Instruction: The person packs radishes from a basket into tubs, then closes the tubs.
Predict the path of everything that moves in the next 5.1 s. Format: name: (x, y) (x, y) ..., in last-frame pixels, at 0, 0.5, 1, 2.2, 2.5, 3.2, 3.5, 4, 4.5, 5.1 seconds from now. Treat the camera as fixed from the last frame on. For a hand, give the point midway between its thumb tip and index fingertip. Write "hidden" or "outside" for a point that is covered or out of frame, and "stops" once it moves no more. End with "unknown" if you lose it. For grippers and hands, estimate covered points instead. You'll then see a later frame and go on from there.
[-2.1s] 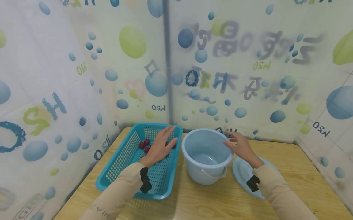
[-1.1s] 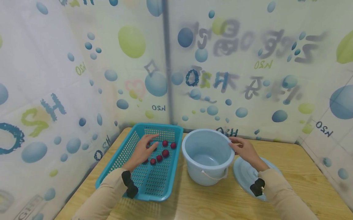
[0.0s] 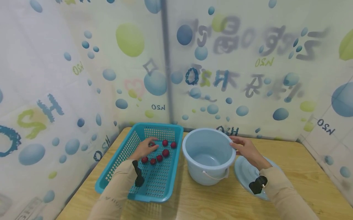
small red radish: (159, 158) (159, 158) (160, 158) (158, 154) (157, 149) (163, 136) (177, 133) (198, 134) (210, 139) (209, 144)
left hand: (156, 143) (160, 151) (159, 155) (159, 154) (160, 151) (163, 137) (177, 133) (198, 135) (210, 141) (209, 146)

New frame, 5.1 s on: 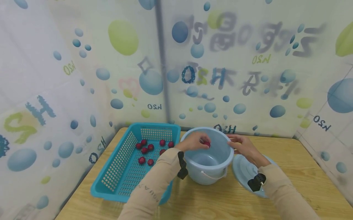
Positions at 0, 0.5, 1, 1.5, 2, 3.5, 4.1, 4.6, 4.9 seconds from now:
small red radish: (207, 144) (206, 146) (207, 149) (196, 156) stops
left hand: (207, 146) (205, 148) (206, 151) (208, 142) (196, 137) (161, 151) (162, 152) (160, 149) (161, 146)

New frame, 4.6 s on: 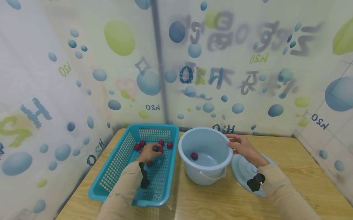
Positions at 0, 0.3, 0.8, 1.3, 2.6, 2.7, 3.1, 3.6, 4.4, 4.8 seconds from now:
small red radish: (160, 150) (161, 148) (168, 143) (179, 138) (198, 149) (201, 157) stops
left hand: (158, 150) (160, 147) (167, 143) (178, 137) (200, 139) (199, 139) (198, 138) (185, 137) (154, 149) (150, 156)

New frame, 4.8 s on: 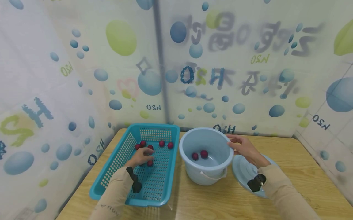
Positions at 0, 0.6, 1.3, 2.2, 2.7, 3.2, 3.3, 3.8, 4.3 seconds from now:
small red radish: (150, 163) (150, 161) (151, 161) (156, 150) (162, 150) (166, 143) (167, 141) (175, 136) (187, 134)
left hand: (151, 156) (150, 160) (150, 162) (155, 150) (162, 150) (165, 144) (166, 142) (174, 136) (187, 134)

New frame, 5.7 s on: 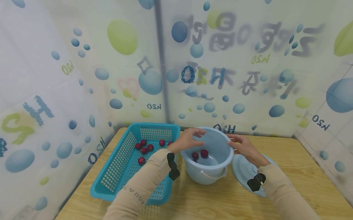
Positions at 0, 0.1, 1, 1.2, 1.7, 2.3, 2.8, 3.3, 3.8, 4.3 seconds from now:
small red radish: (141, 161) (141, 161) (141, 161) (141, 161) (141, 161) (141, 161) (141, 161) (142, 160) (143, 157) (147, 151)
left hand: (202, 138) (202, 138) (177, 136) (170, 136) (155, 142) (144, 148) (142, 156) (141, 159) (143, 157) (145, 151)

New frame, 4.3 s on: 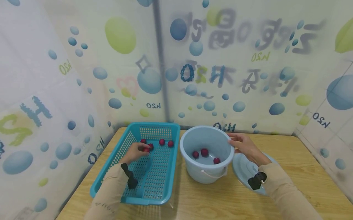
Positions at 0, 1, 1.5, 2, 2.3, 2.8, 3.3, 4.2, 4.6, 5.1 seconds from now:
small red radish: (147, 151) (166, 141) (174, 138) (186, 136) (192, 135) (197, 136) (199, 138) (211, 156) stops
left hand: (145, 151) (166, 141) (174, 138) (186, 136) (192, 135) (197, 136) (199, 138) (190, 132) (175, 131) (159, 134)

